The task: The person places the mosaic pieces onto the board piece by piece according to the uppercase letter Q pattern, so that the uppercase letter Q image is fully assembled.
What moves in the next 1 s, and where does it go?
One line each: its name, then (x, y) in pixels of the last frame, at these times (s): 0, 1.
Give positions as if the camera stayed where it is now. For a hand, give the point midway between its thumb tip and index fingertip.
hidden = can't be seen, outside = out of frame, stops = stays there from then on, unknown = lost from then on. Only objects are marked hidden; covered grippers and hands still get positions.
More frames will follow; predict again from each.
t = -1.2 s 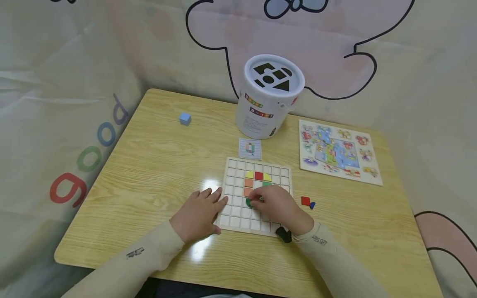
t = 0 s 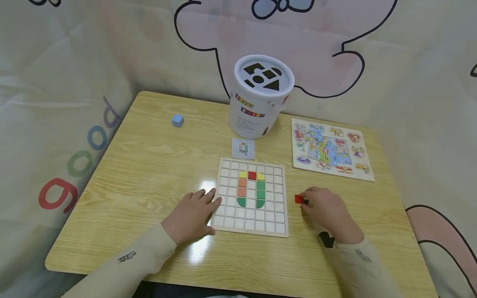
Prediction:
red square mosaic piece: (299, 199) (255, 205)
right hand: (304, 202) (260, 208)

